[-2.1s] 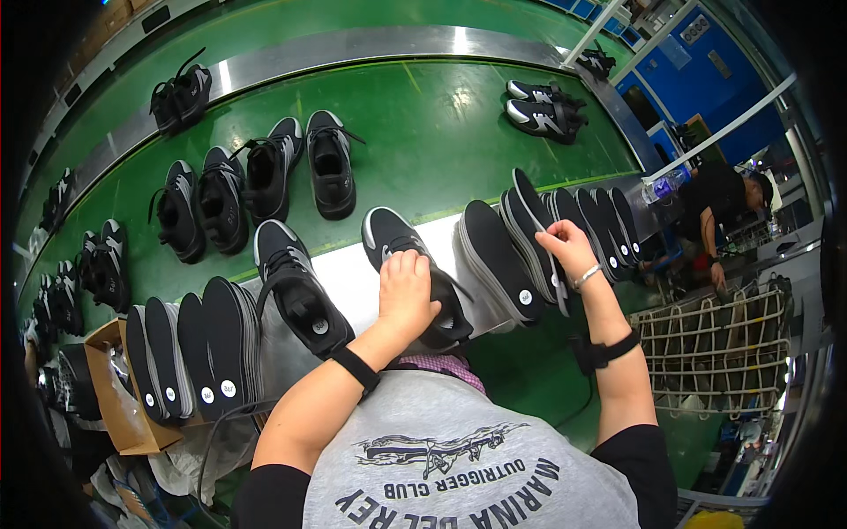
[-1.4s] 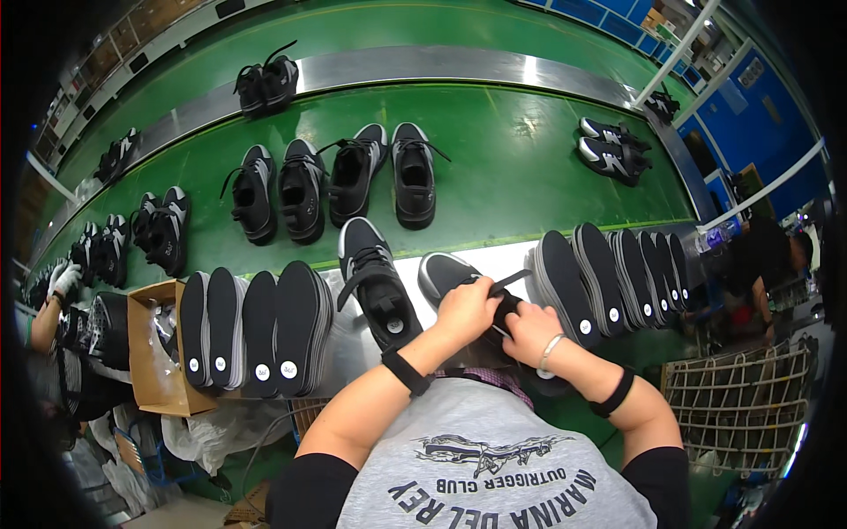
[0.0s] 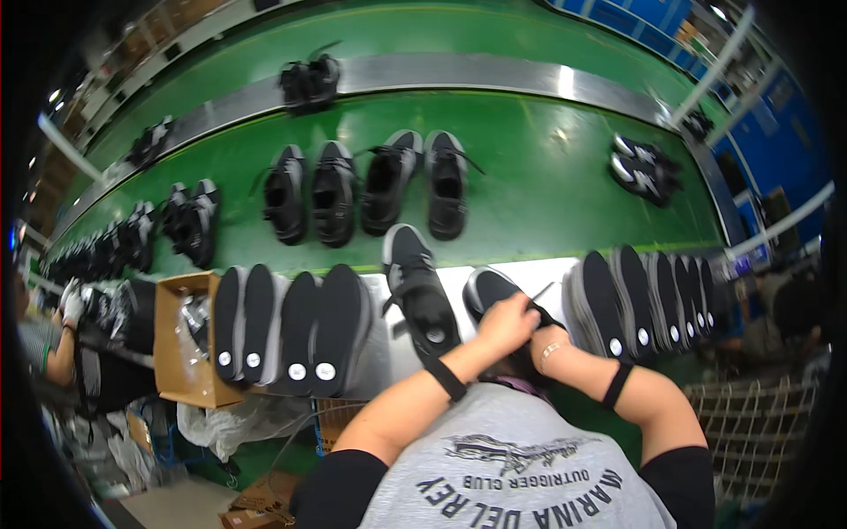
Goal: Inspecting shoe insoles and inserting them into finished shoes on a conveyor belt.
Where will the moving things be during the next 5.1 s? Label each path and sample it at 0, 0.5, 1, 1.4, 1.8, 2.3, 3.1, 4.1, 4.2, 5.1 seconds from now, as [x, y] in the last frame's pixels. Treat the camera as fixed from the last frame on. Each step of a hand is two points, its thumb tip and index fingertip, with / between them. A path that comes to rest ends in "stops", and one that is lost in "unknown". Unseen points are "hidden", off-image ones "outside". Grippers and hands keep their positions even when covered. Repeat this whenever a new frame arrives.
black and grey sneaker: [420, 294] [420, 294] [420, 294] [446, 294] [470, 301] [477, 306] [486, 180] stops
black and grey sneaker: [510, 315] [513, 325] [521, 320] [528, 311] [530, 309] [526, 297] [531, 184] stops
black insole with white sticker: hidden [534, 353] hidden hidden hidden hidden hidden [536, 201] stops
left hand: [535, 312]/[527, 303] [532, 314]/[532, 317] [533, 341]/[520, 306] [486, 373]/[489, 351] [489, 320]/[480, 291] [500, 280]/[501, 287] [358, 216]/[352, 198] [320, 196]/[320, 212] [307, 196]/[289, 198] [780, 434]/[804, 383]
right hand: [539, 354]/[539, 350] [550, 394]/[547, 375] [551, 382]/[545, 366] [541, 370]/[546, 359] [531, 339]/[535, 343] [511, 335]/[531, 339] [519, 304]/[521, 283] [525, 338]/[528, 310] [522, 334]/[524, 308] [619, 288]/[611, 276]

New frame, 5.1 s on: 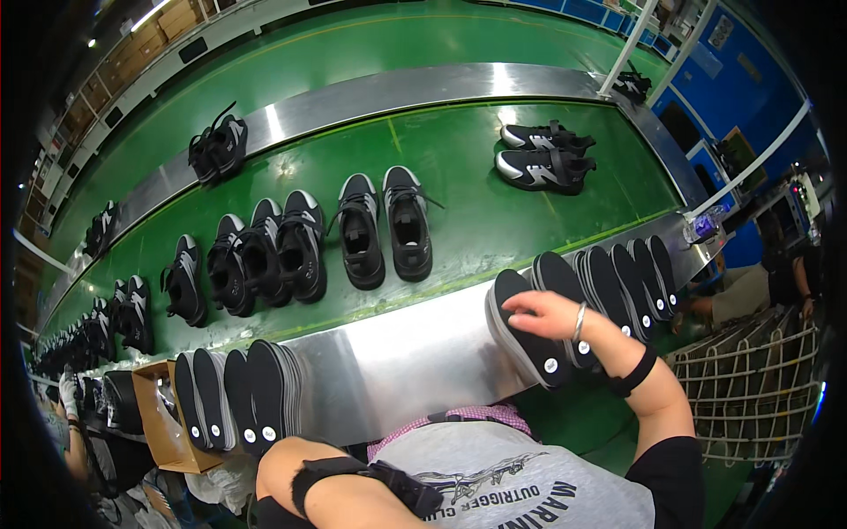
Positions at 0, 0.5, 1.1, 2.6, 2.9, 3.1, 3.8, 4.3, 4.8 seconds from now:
black and grey sneaker: [541, 171] [541, 171] [541, 179] [422, 348] [426, 349] [429, 347] [441, 344] [443, 342] [449, 341]
black and grey sneaker: [545, 139] [545, 139] [546, 143] [469, 329] [488, 311] stops
black insole with white sticker: [527, 324] [527, 324] [527, 324] [527, 324] [542, 304] [546, 304] [480, 359] [471, 363] hidden
left hand: outside [402, 351]/[387, 341] [448, 393]/[386, 380] [418, 372]/[415, 368] [450, 376]/[439, 347] [453, 362]/[445, 342] [445, 321]/[444, 323] [451, 321]/[448, 320] [454, 318]/[454, 321]
right hand: [513, 322]/[508, 306] [583, 195]/[586, 189] [586, 176]/[576, 162] [472, 368]/[484, 368] [532, 325]/[547, 305] [537, 327]/[553, 308] [515, 388]/[515, 381] [486, 390]/[490, 366] [477, 370]/[474, 365]

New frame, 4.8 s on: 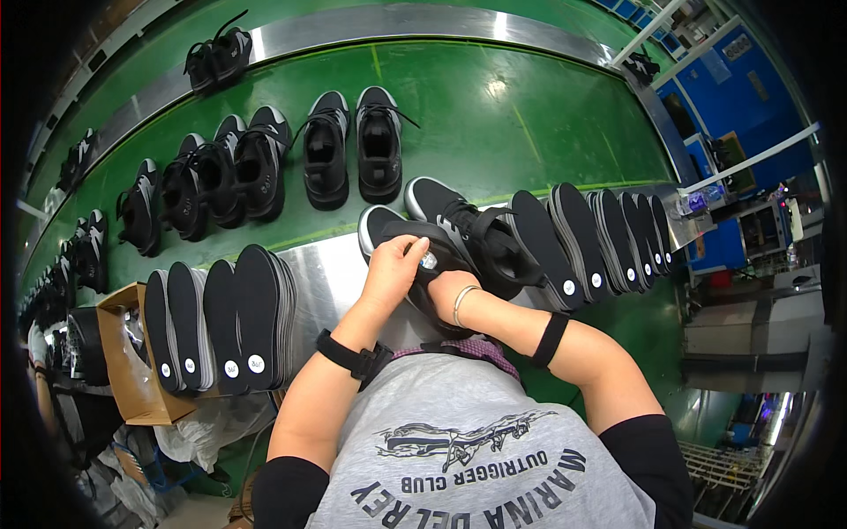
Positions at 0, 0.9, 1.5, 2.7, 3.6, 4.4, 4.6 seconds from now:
black and grey sneaker: [418, 270] [423, 266] [429, 266] [392, 253] stops
black and grey sneaker: [468, 234] [468, 234] [468, 234] [468, 234] [463, 255] [474, 250] [475, 255]
black insole with white sticker: [578, 238] [578, 238] [578, 238] [578, 238] [578, 238] [580, 227] [606, 220]
left hand: [426, 241]/[426, 247] [431, 245]/[429, 249] [430, 244]/[433, 251] [452, 237]/[442, 235] [407, 342]/[392, 310] [460, 289]/[461, 234] [483, 262]/[480, 243]
right hand: [447, 306]/[444, 301] [443, 309]/[441, 291] [446, 273]/[446, 281] [478, 277]/[478, 277] [480, 296]/[491, 278] [573, 242]/[588, 231] [598, 228]/[602, 228]

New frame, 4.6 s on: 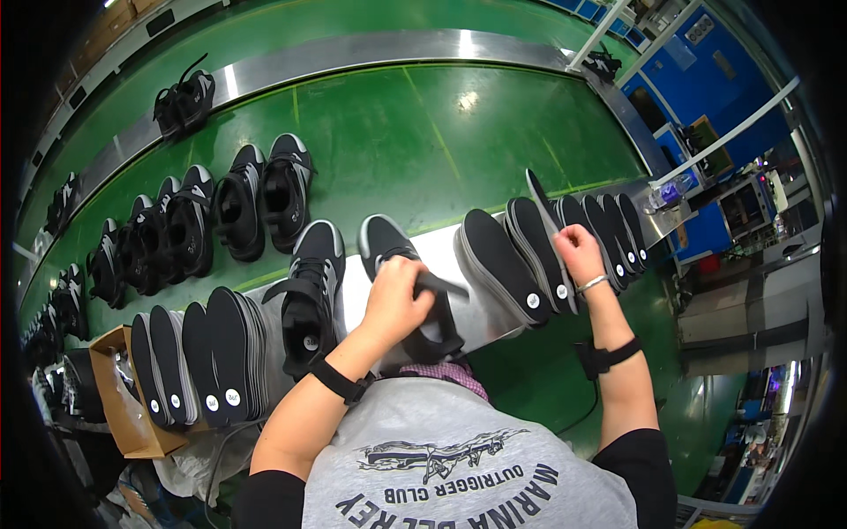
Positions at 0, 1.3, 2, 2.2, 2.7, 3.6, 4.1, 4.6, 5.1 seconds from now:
black insole with white sticker: [552, 231] hidden [443, 312] [446, 314] [445, 314] [444, 314] hidden hidden hidden
clear plastic film piece: hidden hidden hidden hidden hidden [481, 306] [417, 316] [122, 370] hidden
left hand: [427, 292]/[422, 272] [422, 273]/[415, 268] [424, 272]/[415, 267] [427, 272]/[417, 267] [426, 274]/[422, 268] [426, 272]/[422, 266] [414, 333]/[414, 326] [121, 365]/[103, 366] [437, 293]/[433, 275]
right hand: [554, 240]/[559, 238] [444, 312]/[444, 313] [465, 341]/[462, 328] [470, 350]/[465, 331] [441, 344]/[435, 315] [472, 280]/[468, 291] [458, 336]/[457, 334] [456, 343]/[462, 331] [458, 341]/[453, 330]

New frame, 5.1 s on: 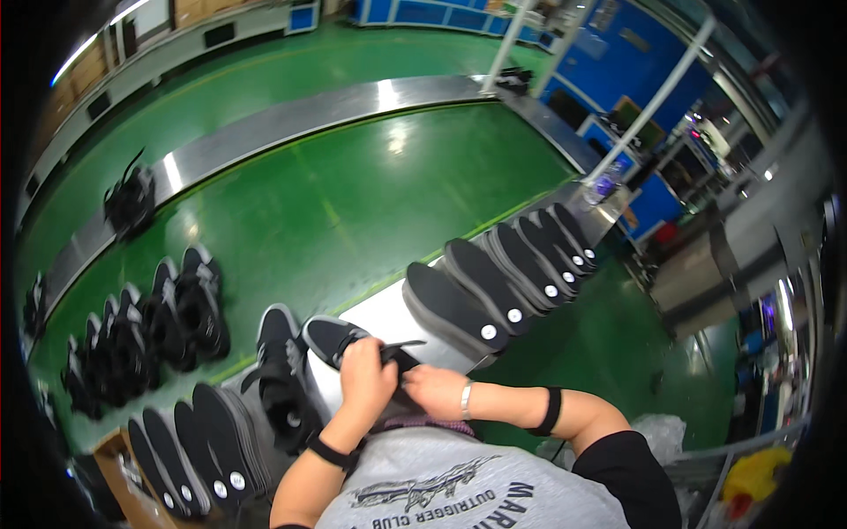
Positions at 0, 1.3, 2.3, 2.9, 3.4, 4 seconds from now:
black and grey sneaker: [285, 380] [285, 380] [332, 365] [352, 361] stops
black and grey sneaker: [360, 357] [361, 348] [377, 348] stops
left hand: [388, 361]/[379, 345] [376, 356]/[364, 331] [345, 405]/[331, 385] [323, 385]/[310, 370] [461, 358]/[435, 346] [465, 356]/[453, 352]
right hand: [421, 398]/[414, 389] [394, 410]/[394, 397] [408, 403]/[406, 384] [717, 421]/[698, 507] [689, 381]/[645, 386] [544, 470]/[531, 462]

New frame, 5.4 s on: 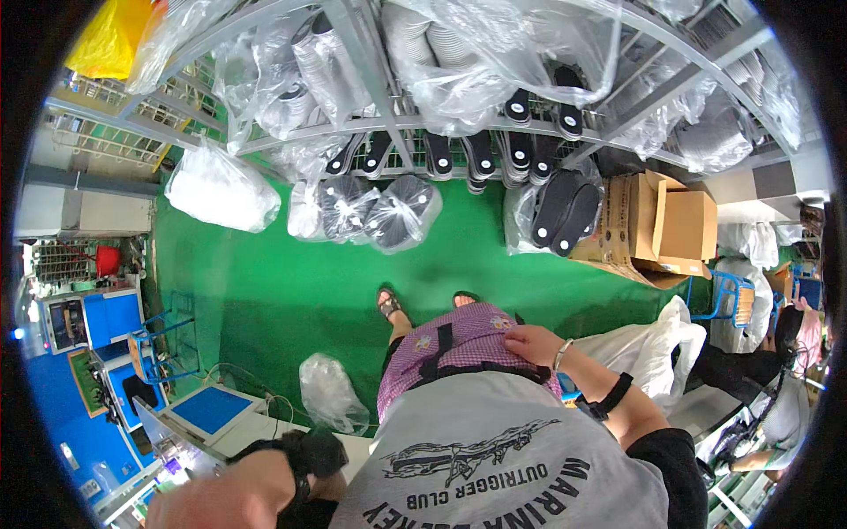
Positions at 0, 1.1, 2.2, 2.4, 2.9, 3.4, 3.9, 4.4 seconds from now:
clear plastic bag of insoles: [402, 213] [402, 213] [441, 236] [441, 236] [448, 236] [449, 237] [450, 233] [442, 230]
right hand: [506, 345]/[506, 342] [450, 346]/[464, 336] [485, 241]/[485, 252] [486, 244]/[486, 253] [479, 238]/[482, 253] [471, 229]/[479, 233] [454, 238]/[462, 228] [457, 232]/[457, 230]

